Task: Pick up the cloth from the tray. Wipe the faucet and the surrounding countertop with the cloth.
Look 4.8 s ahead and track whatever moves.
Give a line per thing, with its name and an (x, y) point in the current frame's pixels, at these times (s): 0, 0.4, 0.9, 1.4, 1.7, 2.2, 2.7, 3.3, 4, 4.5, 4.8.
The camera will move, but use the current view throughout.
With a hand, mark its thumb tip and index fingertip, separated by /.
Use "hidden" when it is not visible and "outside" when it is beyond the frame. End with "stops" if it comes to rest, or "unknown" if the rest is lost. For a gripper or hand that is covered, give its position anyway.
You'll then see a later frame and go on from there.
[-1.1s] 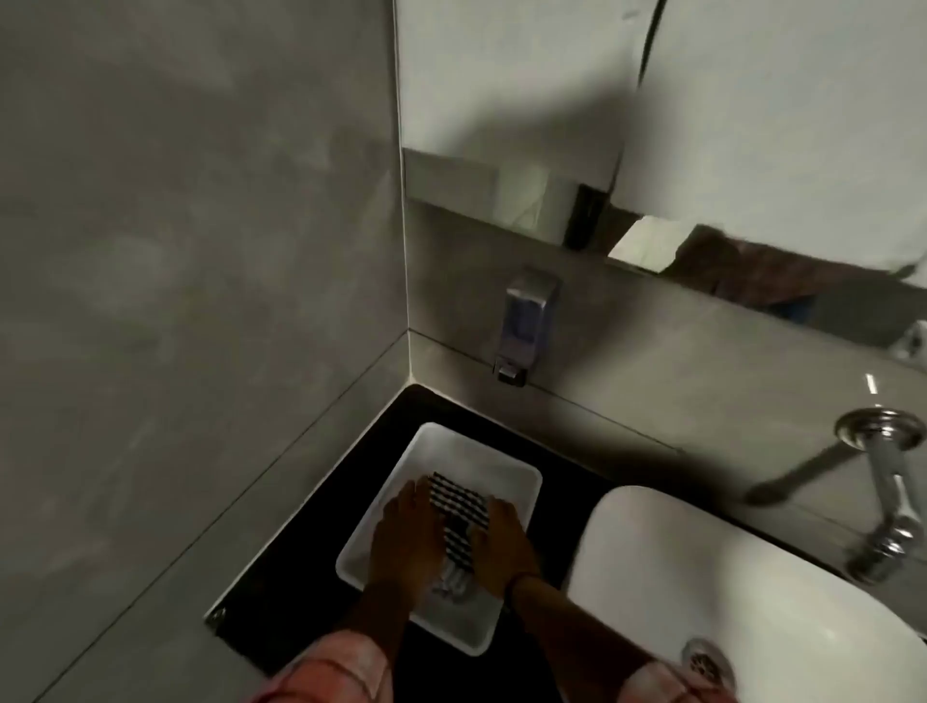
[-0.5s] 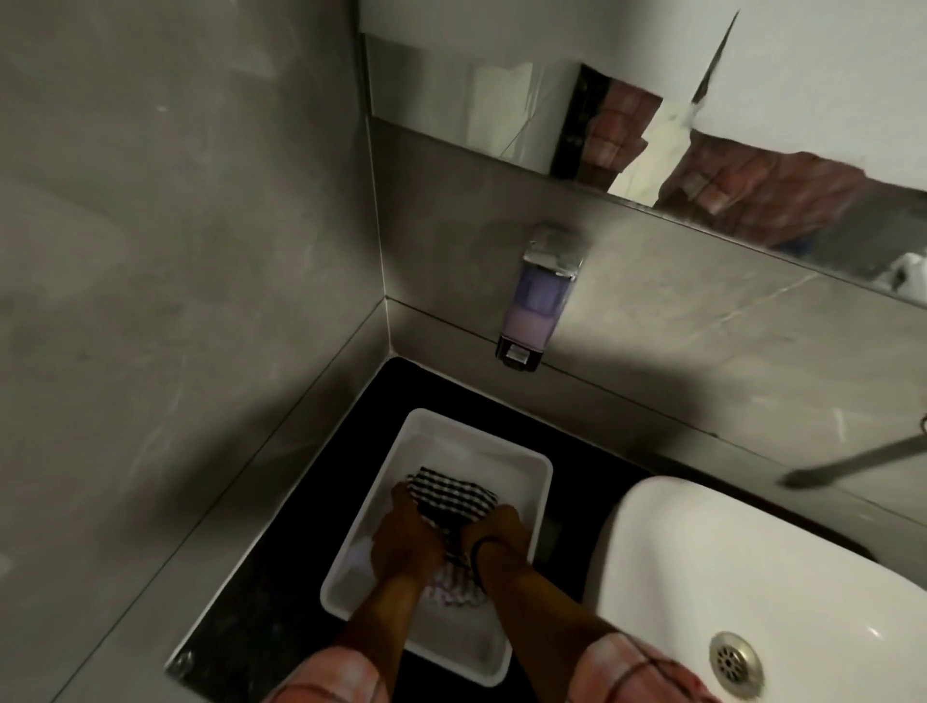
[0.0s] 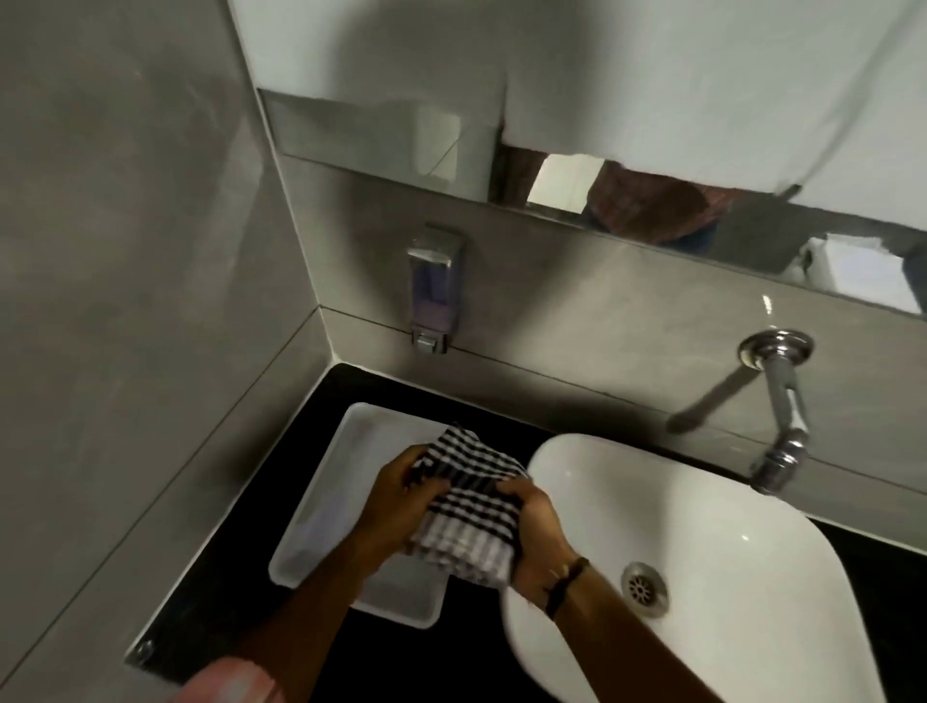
black and white checkered cloth: (468, 504) (886, 668) outside (819, 347) (804, 345) (717, 383) (783, 355) (763, 347) (738, 383) (736, 378) (794, 353)
left hand: (446, 474)/(445, 447) (587, 563)/(543, 488) (597, 569)/(538, 486) (590, 558)/(533, 493) (593, 558)/(535, 486) (592, 556)/(534, 506) (591, 560)/(536, 494) (589, 561)/(535, 498) (595, 561)/(539, 490) (592, 562)/(536, 498) (591, 567)/(536, 505)
right hand: (489, 487)/(462, 487) outside/(829, 604) outside (775, 352)/(772, 366) (734, 381)/(796, 352) (799, 361)/(727, 370) (730, 403)/(743, 358) (741, 398)/(718, 371) (816, 372)/(774, 364) (820, 373)/(769, 371) (753, 373)/(749, 358)

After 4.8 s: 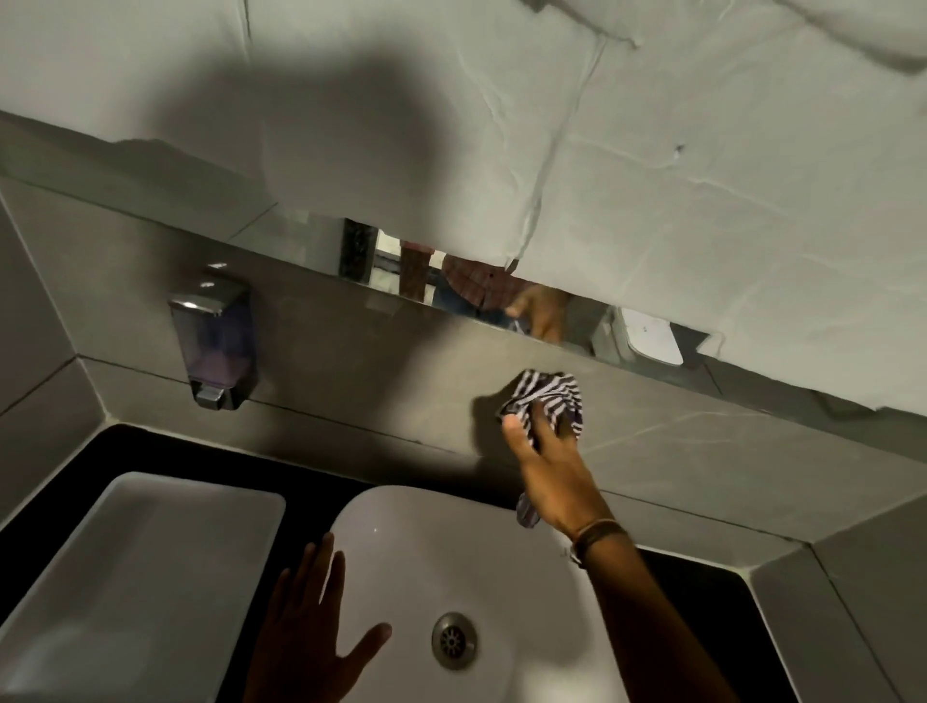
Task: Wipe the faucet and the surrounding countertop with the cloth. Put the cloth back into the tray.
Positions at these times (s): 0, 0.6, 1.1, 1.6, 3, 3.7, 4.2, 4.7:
black and white checkered cloth: (545, 400) (534, 406) (529, 410) (531, 415) (541, 492) (389, 684) (159, 626) (151, 600)
left hand: (387, 631)/(340, 571) (386, 625)/(338, 553) (385, 626)/(338, 559) (385, 627)/(337, 557) (385, 628)/(341, 562) (325, 586)/(365, 654) (113, 622)/(105, 596) (100, 630)/(141, 560)
right hand: (511, 419)/(518, 405) (524, 405)/(565, 413) (517, 426)/(527, 423) (532, 411)/(530, 426) (526, 500)/(535, 489) (498, 611)/(418, 597) (229, 610)/(245, 568) (175, 612)/(194, 578)

